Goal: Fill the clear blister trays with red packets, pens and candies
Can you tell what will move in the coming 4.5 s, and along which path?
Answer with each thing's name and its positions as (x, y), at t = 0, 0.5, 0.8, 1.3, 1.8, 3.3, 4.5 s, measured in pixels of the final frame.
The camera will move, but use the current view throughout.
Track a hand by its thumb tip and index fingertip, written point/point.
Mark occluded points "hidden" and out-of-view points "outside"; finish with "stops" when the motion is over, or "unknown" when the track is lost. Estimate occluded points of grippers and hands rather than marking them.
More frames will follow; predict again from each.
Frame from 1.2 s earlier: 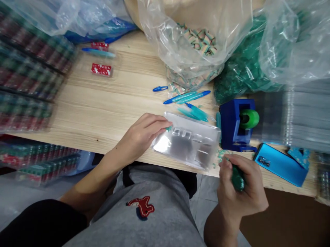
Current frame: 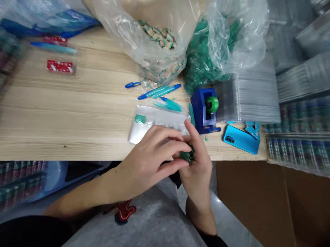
handful of green candies: (187, 155) (191, 155) (191, 159) (202, 155) (183, 161) (214, 151) (215, 157)
green wrapped candy: hidden (169, 142) (169, 143) (167, 141) (166, 149) (155, 122) (152, 122)
left hand: (185, 158)/(191, 151) (164, 141)/(170, 138) (167, 146)/(174, 136) (163, 141)/(167, 133) (161, 151)/(168, 149) (157, 125)/(160, 120) (208, 143)/(211, 139)
right hand: (173, 149)/(184, 120) (176, 148)/(175, 137) (173, 152)/(171, 150) (201, 144)/(194, 144) (173, 150)/(169, 151) (207, 140)/(205, 143) (213, 145)/(210, 147)

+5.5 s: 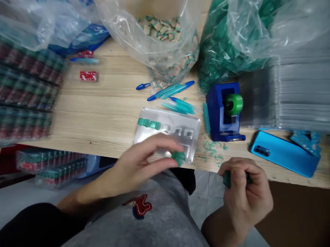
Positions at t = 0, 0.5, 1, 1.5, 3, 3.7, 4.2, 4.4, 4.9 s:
handful of green candies: (233, 178) (225, 170) (220, 167) hidden (218, 187) (221, 169) (225, 192) (225, 190) (218, 195)
green wrapped candy: (178, 157) (162, 127) (166, 130) stops
green wrapped candy: hidden hidden hidden hidden (186, 158) (181, 135) stops
green wrapped candy: hidden hidden hidden hidden hidden hidden (222, 174) (219, 171) (213, 177)
left hand: (175, 159)/(185, 149) (162, 131)/(176, 116) (169, 135)/(179, 121) (226, 173)/(229, 167) (181, 160)/(188, 156) (181, 140)/(191, 129) (218, 171)/(232, 172) (209, 168)/(221, 161) (201, 170)/(212, 175)
right hand: (234, 165)/(229, 169) (230, 156)/(222, 160) (233, 152)/(219, 142) unknown

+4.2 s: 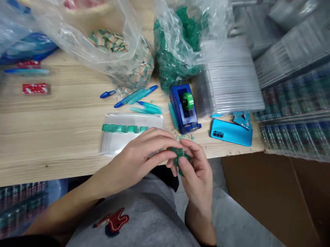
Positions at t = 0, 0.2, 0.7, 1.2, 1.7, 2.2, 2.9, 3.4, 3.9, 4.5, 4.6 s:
handful of green candies: (181, 165) (181, 163) (176, 170) (196, 165) (189, 166) (188, 169) (176, 173) (190, 166) (191, 163) (191, 157) (190, 160)
green wrapped candy: (177, 152) (175, 150) (171, 157) (168, 149) (169, 152) (161, 151) (156, 153) (142, 133) (148, 131) (155, 130) (155, 130)
left hand: (174, 151)/(185, 149) (168, 151)/(175, 142) (163, 154)/(169, 155) (160, 148)/(164, 149) (160, 156)/(166, 155) (156, 148)/(157, 149) (148, 153)/(150, 155) (132, 134)/(138, 131) (155, 137)/(161, 132) (144, 139)/(150, 132) (133, 148)/(138, 146)
right hand: (180, 155)/(183, 141) (176, 157)/(178, 153) (176, 155)/(177, 155) (183, 159)/(183, 159) (174, 158)/(173, 157) (178, 160)/(174, 156) (164, 165)/(166, 173) (192, 153)/(188, 165) (192, 150)/(188, 160) (193, 145)/(188, 141) (188, 147)/(186, 143)

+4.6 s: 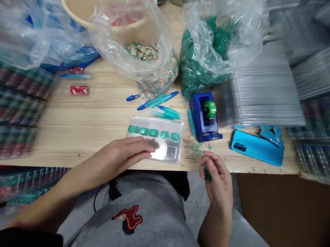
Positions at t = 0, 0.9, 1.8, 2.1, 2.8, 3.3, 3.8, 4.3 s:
clear blister tray: (155, 140) (155, 140) (153, 139) (150, 140) (110, 91) stops
handful of green candies: (208, 173) (192, 185) (160, 185) (164, 184) (176, 184) (163, 184) (193, 177) (194, 173)
green wrapped candy: (134, 129) (134, 129) (130, 128) (128, 125) (96, 88) stops
green wrapped candy: (144, 131) (144, 131) (141, 129) (140, 128) (103, 87) stops
green wrapped candy: (154, 132) (154, 132) (152, 130) (152, 130) (110, 86) stops
green wrapped candy: (164, 134) (164, 134) (163, 132) (163, 132) (117, 85) stops
green wrapped candy: (175, 137) (175, 137) (175, 133) (175, 136) (124, 84) stops
green wrapped candy: hidden hidden hidden hidden hidden (163, 170) (110, 129) (130, 128)
left hand: (154, 152)/(159, 150) (152, 156)/(150, 162) (149, 156)/(149, 160) (144, 159)/(149, 161) (112, 104)/(113, 95) (160, 170)/(167, 163) (116, 136)/(115, 126) (133, 132)/(138, 124)
right hand: (208, 158)/(205, 153) (190, 169)/(187, 173) (155, 179)/(155, 158) (158, 179)/(157, 161) (180, 174)/(171, 161) (164, 176)/(174, 141) (195, 160)/(190, 157) (195, 157)/(193, 154)

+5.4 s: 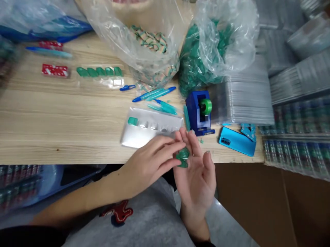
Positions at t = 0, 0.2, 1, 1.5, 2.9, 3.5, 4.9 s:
handful of green candies: (183, 158) (179, 161) (182, 161) (214, 167) (198, 169) hidden hidden
green wrapped candy: hidden hidden hidden hidden hidden (188, 158) (175, 159)
left hand: (176, 160)/(183, 148) (177, 156)/(181, 154) (179, 152)/(184, 155) (197, 145)/(207, 143) (133, 126)/(141, 118) (148, 131)/(155, 120) (174, 159)/(181, 159)
right hand: (208, 147)/(192, 134) (206, 148)/(189, 132) (183, 158)/(184, 151) (221, 162)/(214, 149) (199, 153)/(197, 154) (212, 147)/(195, 139) (191, 162)/(187, 169)

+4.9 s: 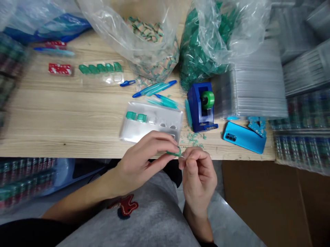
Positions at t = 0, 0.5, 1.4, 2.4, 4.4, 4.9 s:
green wrapped candy: (174, 154) (146, 119) (154, 123) (154, 120) hidden hidden
green wrapped candy: hidden hidden hidden hidden (233, 70) (187, 122)
left hand: (171, 152)/(178, 153) (151, 121)/(156, 116) (156, 127)/(161, 118) (216, 53)/(224, 56) (163, 121)/(173, 121) (166, 124)/(174, 124)
right hand: (189, 157)/(186, 164) (211, 150)/(208, 153) (193, 145)/(190, 144) (200, 150)/(197, 145) (223, 86)/(221, 72) (186, 125)/(186, 116)

